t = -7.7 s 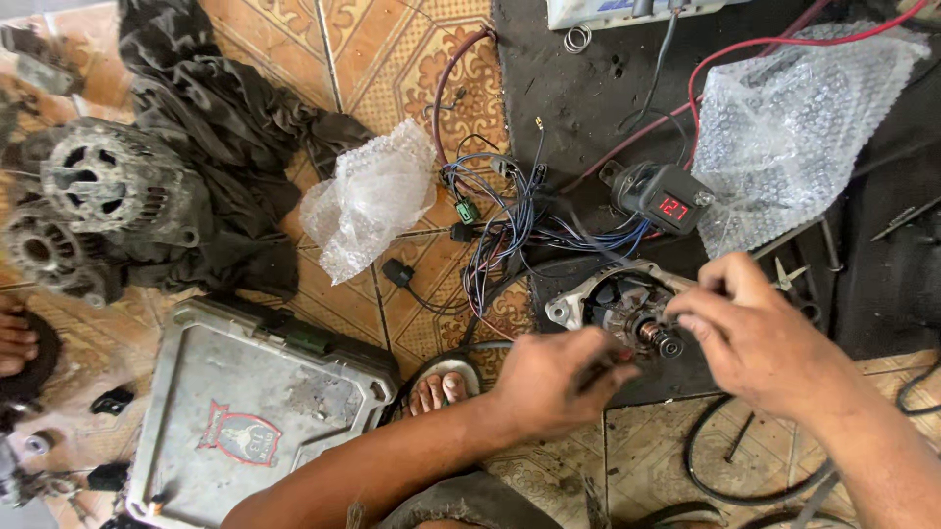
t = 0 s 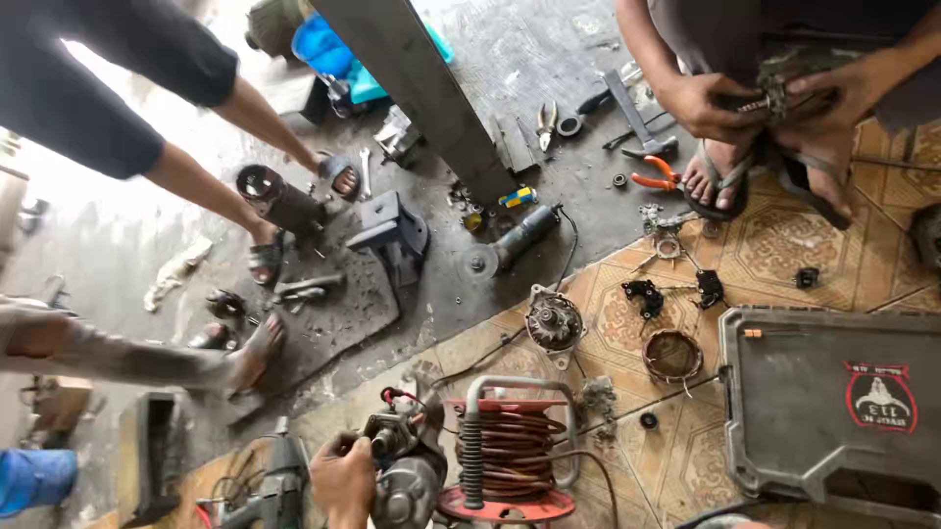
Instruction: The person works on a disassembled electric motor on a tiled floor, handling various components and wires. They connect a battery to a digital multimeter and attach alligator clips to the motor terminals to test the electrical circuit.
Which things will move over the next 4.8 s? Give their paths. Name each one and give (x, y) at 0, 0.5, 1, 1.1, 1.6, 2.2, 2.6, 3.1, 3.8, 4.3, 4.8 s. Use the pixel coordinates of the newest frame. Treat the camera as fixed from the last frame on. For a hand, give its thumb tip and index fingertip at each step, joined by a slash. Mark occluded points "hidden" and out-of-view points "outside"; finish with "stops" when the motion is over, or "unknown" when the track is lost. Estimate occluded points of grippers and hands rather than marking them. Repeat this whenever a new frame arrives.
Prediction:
grey starter motor with green wire: (403, 473) outside outside outside outside outside outside outside outside outside outside

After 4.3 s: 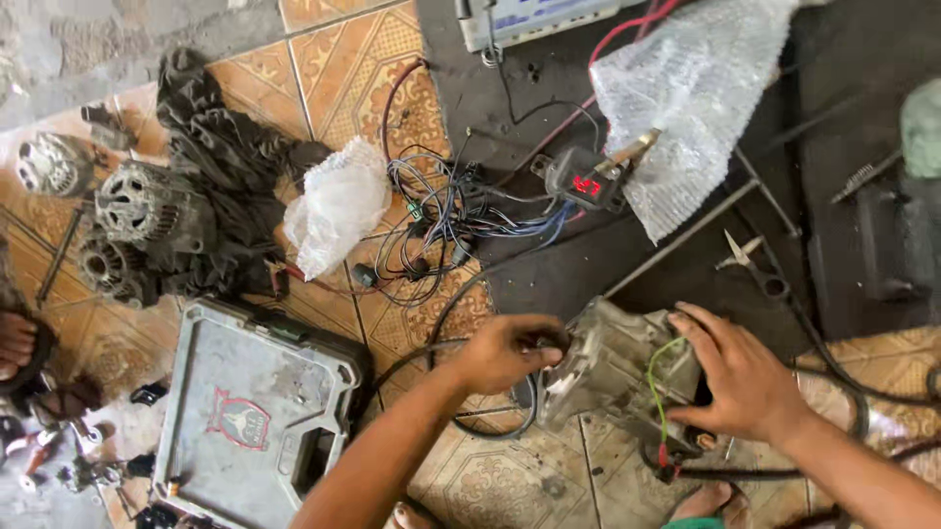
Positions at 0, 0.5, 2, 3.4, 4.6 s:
grey starter motor with green wire: (625, 375) (616, 387) (654, 381) (646, 366) (663, 384)
thick red battery cable: (556, 135) (556, 135) hidden outside (690, 10)
left hand: (557, 367)/(572, 347) (543, 380)/(553, 353) (611, 409)/(561, 345) (668, 83)/(640, 57) (757, 127)/(713, 64)
right hand: (663, 426)/(679, 321) (664, 422)/(666, 329) (678, 343)/(710, 292) (702, 369)/(720, 331) (693, 163)/(707, 127)

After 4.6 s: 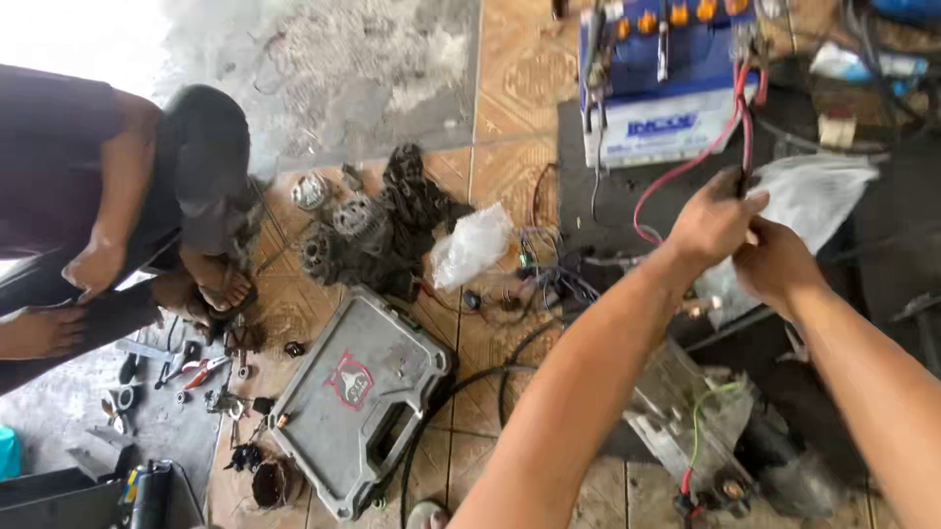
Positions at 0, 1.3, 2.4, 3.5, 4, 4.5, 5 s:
thick red battery cable: (745, 154) (747, 164) (788, 187) (808, 300) (845, 322) (898, 278) (904, 311)
black jumper cable with clamp: hidden hidden hidden outside (561, 17) (495, 16) (366, 241)
left hand: (760, 202)/(744, 175) (656, 235)/(664, 201) (606, 208)/(612, 190) (571, 20)/outside (545, 5)/outside (482, 27)/(483, 22) (433, 142)/(443, 147)
right hand: (737, 244)/(756, 228) (685, 205)/(694, 191) (663, 265)/(689, 271) (893, 497)/(860, 450) outside outside outside

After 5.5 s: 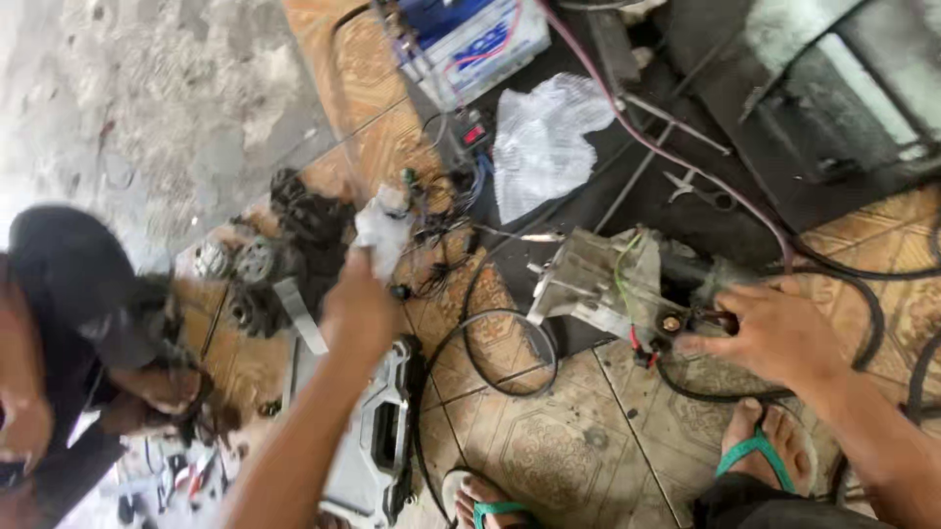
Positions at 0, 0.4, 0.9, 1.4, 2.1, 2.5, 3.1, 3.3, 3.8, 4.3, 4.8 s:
grey starter motor with green wire: (625, 289) (625, 289) (625, 289) (625, 289) (627, 287) (629, 286) (598, 272) (577, 264) (585, 261) (591, 260) (583, 257)
thick red battery cable: (669, 154) (660, 150) (681, 128) (675, 137) (691, 150) (705, 137) (665, 106) (652, 112) (650, 94) (659, 103) (652, 94)
black jumper cable with clamp: (312, 301) (426, 265) (358, 269) (360, 252) stops
thin test lead with metal tip: (540, 237) (540, 237) (540, 237) (512, 217) (480, 262) (461, 288) stops
left hand: (378, 298)/(371, 270) (457, 257)/(440, 242) (413, 260)/(375, 237) (483, 255)/(496, 245) (559, 281)/(534, 281) (565, 278)/(534, 283) (520, 284)/(524, 272) (476, 254)/(493, 273) (502, 265)/(504, 263) (503, 280)/(508, 259) (494, 265)/(501, 244)
right hand: (693, 361)/(728, 306) (707, 329)/(724, 301) (767, 278)/(775, 271) (792, 250)/(777, 271) (777, 248)/(768, 253) (725, 272)/(785, 321) (727, 200)/(721, 228) (721, 199)/(728, 217) (720, 198)/(736, 210) stops

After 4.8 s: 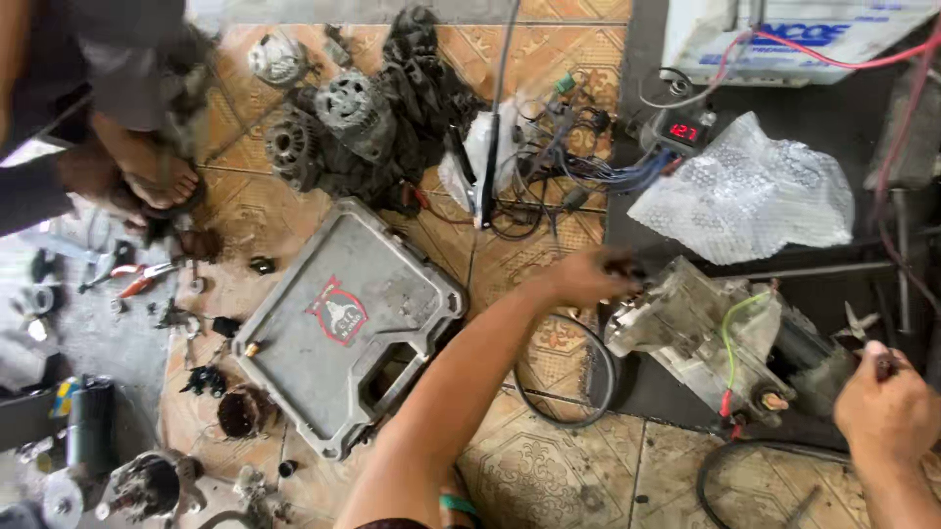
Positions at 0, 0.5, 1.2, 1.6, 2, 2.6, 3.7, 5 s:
grey starter motor with green wire: (718, 338) (734, 351) (734, 351) (734, 351) (734, 351) (734, 351) (754, 347) (734, 332)
thick red battery cable: (882, 206) (882, 236) (880, 286) (891, 283) (918, 279) (933, 303) (864, 281) (854, 274)
black jumper cable with clamp: (476, 176) (476, 176) (497, 189) (638, 285) (657, 287) (648, 312) stops
left hand: (634, 293)/(645, 271) (611, 253)/(615, 234) (544, 181)/(488, 144) (700, 293)/(632, 255) (729, 305)/(661, 265) (762, 416)/(776, 406) (787, 370)/(794, 347) (752, 411)/(759, 389)
right hand: (872, 354)/(872, 369) (933, 351)/(931, 370) (819, 494)/(806, 467) (798, 457)/(788, 431) (804, 456)/(804, 421) (819, 451)/(799, 413) (790, 433)/(791, 404) (804, 439)/(808, 423)

